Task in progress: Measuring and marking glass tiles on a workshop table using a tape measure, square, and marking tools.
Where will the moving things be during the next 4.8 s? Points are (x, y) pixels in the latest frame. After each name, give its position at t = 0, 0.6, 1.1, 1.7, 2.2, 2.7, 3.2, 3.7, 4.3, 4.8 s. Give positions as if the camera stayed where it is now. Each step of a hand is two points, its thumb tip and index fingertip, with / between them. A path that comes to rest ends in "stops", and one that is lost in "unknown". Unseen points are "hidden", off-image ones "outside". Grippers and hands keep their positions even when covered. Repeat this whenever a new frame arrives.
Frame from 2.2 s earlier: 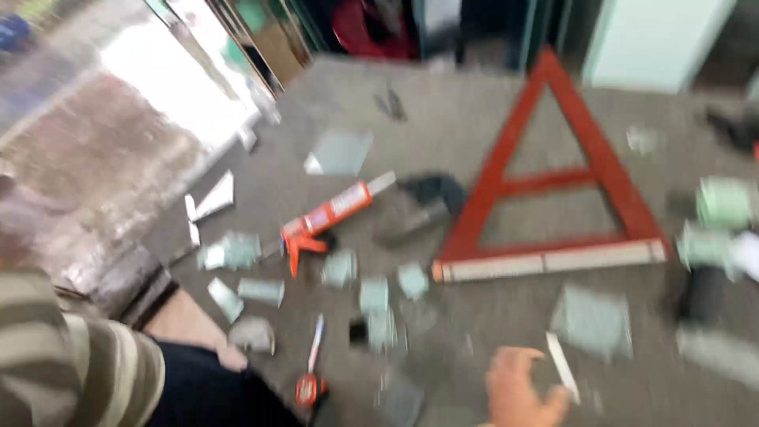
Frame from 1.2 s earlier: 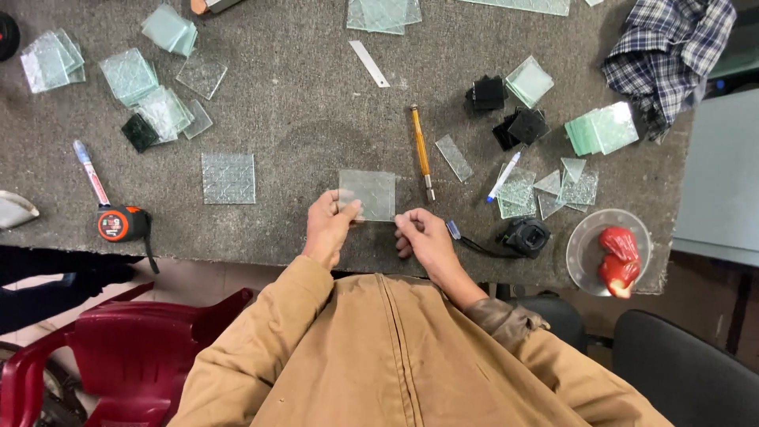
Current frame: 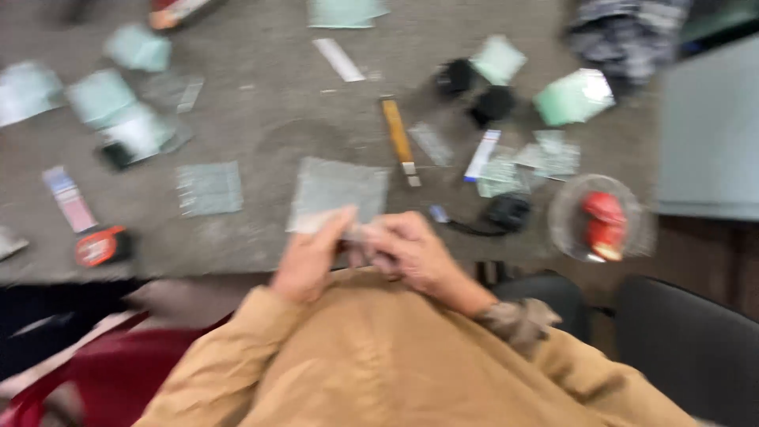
square patterned glass tile: (339, 198) (334, 209) (320, 218) (279, 216) (286, 208) (284, 211) (285, 213) (286, 215) (283, 217) (308, 226)
yellow-handled glass cutter: (400, 140) (400, 140) (400, 140) (378, 157) (361, 252) (362, 254) (370, 245) (364, 261) (369, 250) (352, 226)
narrow glass offcut strip: hidden hidden hidden hidden hidden hidden hidden hidden (319, 217) (341, 225)
left hand: (347, 210)/(365, 238) (347, 213)/(354, 256) (333, 223)/(343, 253) (293, 222)/(311, 254) (299, 218)/(310, 250) (296, 224)/(307, 254) (297, 223)/(310, 255) (297, 228)/(309, 258) (296, 224)/(307, 258) (324, 234)/(331, 269)
right hand: (361, 228)/(370, 259) (360, 236)/(360, 264) (353, 234)/(351, 271) (391, 167)/(389, 156) (378, 251)/(376, 258) (378, 254)/(379, 261) (387, 247)/(384, 254) (378, 262)/(382, 270) (383, 253)/(381, 259) (330, 242)/(356, 274)

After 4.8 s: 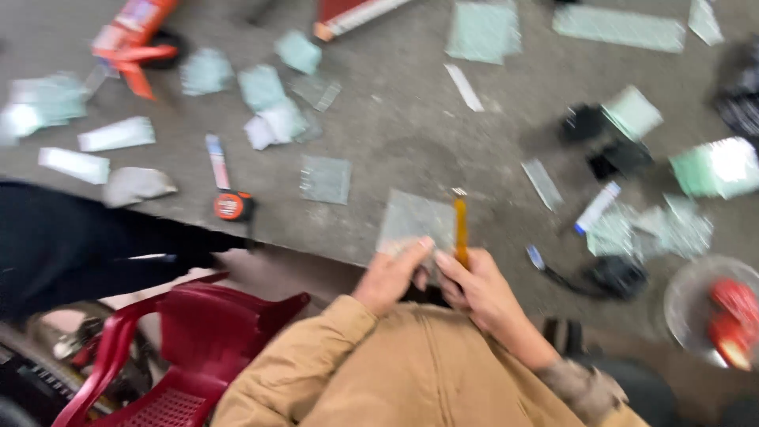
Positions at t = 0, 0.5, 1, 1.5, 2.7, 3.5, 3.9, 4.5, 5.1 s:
square patterned glass tile: (416, 228) (384, 226) (344, 203) (329, 184) (327, 174) hidden hidden (321, 175) (321, 175)
square patterned glass tile: (482, 31) (482, 31) (482, 31) (482, 31) (482, 31) (482, 31) (481, 32) (415, 162) (425, 195)
yellow-handled glass cutter: (461, 238) (449, 246) (462, 323) (465, 274) (493, 235) (509, 190) stops
white marker with blue end: (596, 208) (596, 208) (596, 208) (596, 208) (596, 208) (596, 208) (611, 214) (674, 268) (620, 258)
black tape measure with green blade: (617, 276) (617, 276) (617, 276) (617, 276) (617, 276) (617, 276) (617, 276) (612, 270) (567, 257)
left hand: (430, 239)/(427, 274) (386, 226)/(395, 252) (356, 212)/(359, 235) (335, 211)/(318, 242) (352, 193)/(301, 177) (441, 79)/(412, 68) (479, 44)/(437, 40) (404, 169)/(403, 172) (456, 222)/(453, 209)
right hand: (434, 248)/(451, 285) (419, 271)/(428, 282) (457, 332)/(483, 349) (472, 290)/(475, 293) (497, 250)/(499, 239) (580, 216)/(606, 213) (589, 230)/(585, 218) (593, 260)/(658, 257) (547, 264)/(614, 243)

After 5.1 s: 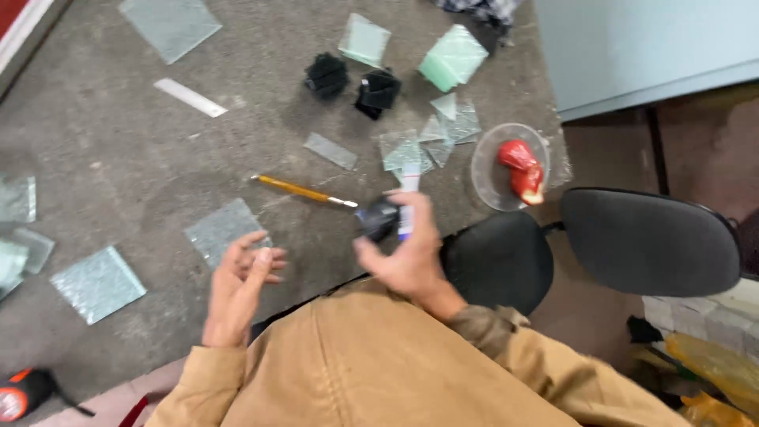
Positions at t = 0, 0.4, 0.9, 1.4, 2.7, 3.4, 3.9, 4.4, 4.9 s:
white marker with blue end: (408, 204) (304, 246) (273, 203) (262, 174) (275, 257) (269, 251) (269, 253) (271, 221) (299, 224)
black tape measure with green blade: (378, 218) (319, 278) (289, 229) (275, 199) (281, 199) (279, 200) (278, 199) (268, 208) (293, 224)
left hand: (266, 253)/(263, 234) (297, 289)/(300, 268) (224, 251)/(222, 250) (199, 236)/(193, 234) (205, 239)/(191, 233) (202, 239)/(190, 234) (203, 239)/(189, 233) (184, 242)/(176, 230) (210, 257)/(213, 257)
right hand: (363, 242)/(397, 195) (303, 312)/(302, 268) (283, 241)/(271, 225) (275, 213)/(265, 192) (257, 244)/(259, 243) (254, 238)/(248, 234) (252, 239)/(248, 237) (240, 234)/(248, 197) (281, 235)/(277, 220)

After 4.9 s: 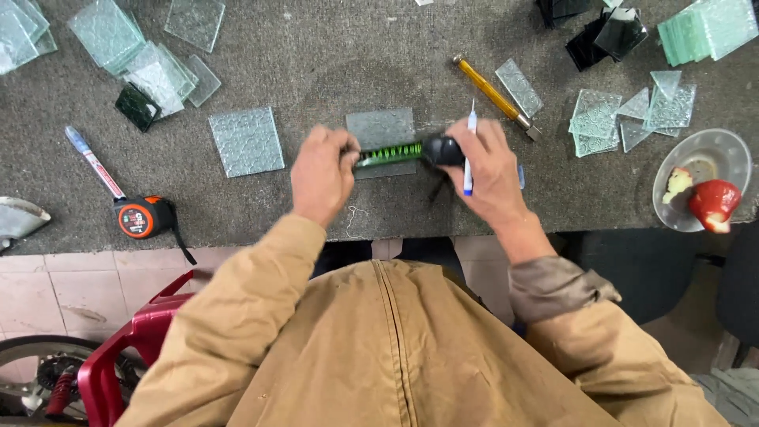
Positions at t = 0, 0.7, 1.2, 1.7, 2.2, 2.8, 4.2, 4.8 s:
white marker with blue end: (471, 148) (474, 153) (484, 150) (464, 205) (435, 196) (433, 193) (639, 201) (656, 132)
black tape measure with green blade: (444, 151) (451, 152) (456, 146) (462, 140) (461, 138) (461, 138) (608, 181) (625, 125)
left hand: (353, 153)/(356, 154) (351, 160)/(353, 156) (356, 163)/(354, 157) (369, 164)/(352, 156) (371, 162)/(350, 153) (351, 160)/(347, 151) (369, 172)/(349, 132) (391, 174)/(356, 131)
right hand: (441, 155)/(449, 136) (447, 166)/(457, 134) (455, 156)/(468, 130) (453, 189)/(445, 170) (421, 176)/(420, 171) (420, 173)/(419, 171) (629, 174)/(659, 166) (625, 119)/(701, 99)

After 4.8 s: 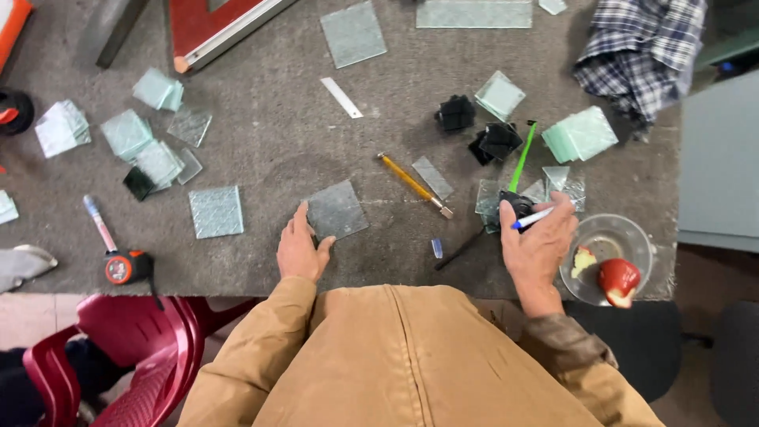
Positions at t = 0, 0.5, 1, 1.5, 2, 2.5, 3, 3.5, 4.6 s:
yellow-handled glass cutter: (414, 185) (414, 185) (403, 182) (400, 193) (369, 193) (368, 192) (465, 204) (389, 269) (405, 255)
white marker with blue end: (536, 217) (465, 163) stops
large red triangular square: (219, 18) (219, 18) outside outside outside (58, 26) (230, 159) (260, 200) (265, 197)
left hand: (331, 241)/(303, 206) (333, 242)/(297, 203) (297, 38)/outside outside (305, 13)/(275, 0) (315, 160)/(270, 131) (324, 303)/(292, 272) (291, 327)/(268, 299) (300, 321)/(274, 293)
right hand: (504, 206)/(554, 194) (453, 179)/(473, 158) (412, 194)/(413, 188) (392, 197)/(403, 213) (358, 206)/(372, 209) (355, 213)/(364, 209) (434, 217)/(423, 221) (375, 277)/(388, 274) (384, 271)/(398, 271)

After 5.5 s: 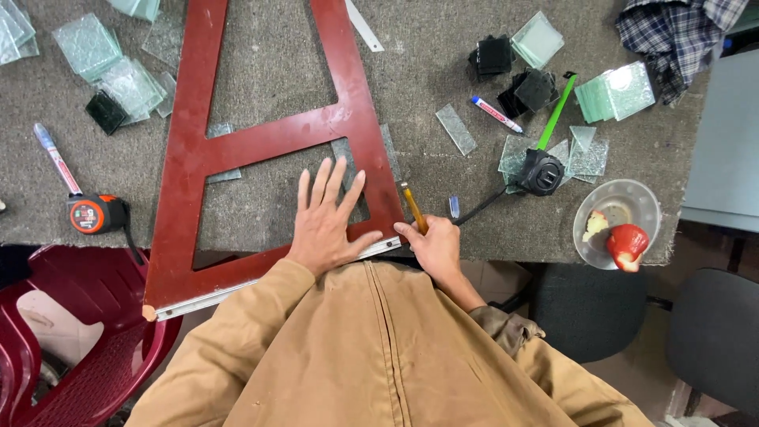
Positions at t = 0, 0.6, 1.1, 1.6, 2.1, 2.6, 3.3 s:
yellow-handled glass cutter: (416, 215) (420, 215) (419, 217) (464, 170) (450, 157) (422, 164) (405, 163)
left hand: (384, 235)/(365, 173) (374, 206)/(364, 154) (385, 207)/(367, 149) (386, 211)/(365, 150) (388, 228)/(363, 151) stops
right hand: (399, 225)/(411, 235) (406, 223)/(412, 233) (406, 224)/(412, 234) (447, 158)/(429, 170) (433, 141)/(429, 155) (394, 143)/(397, 142) (385, 143)/(396, 150)

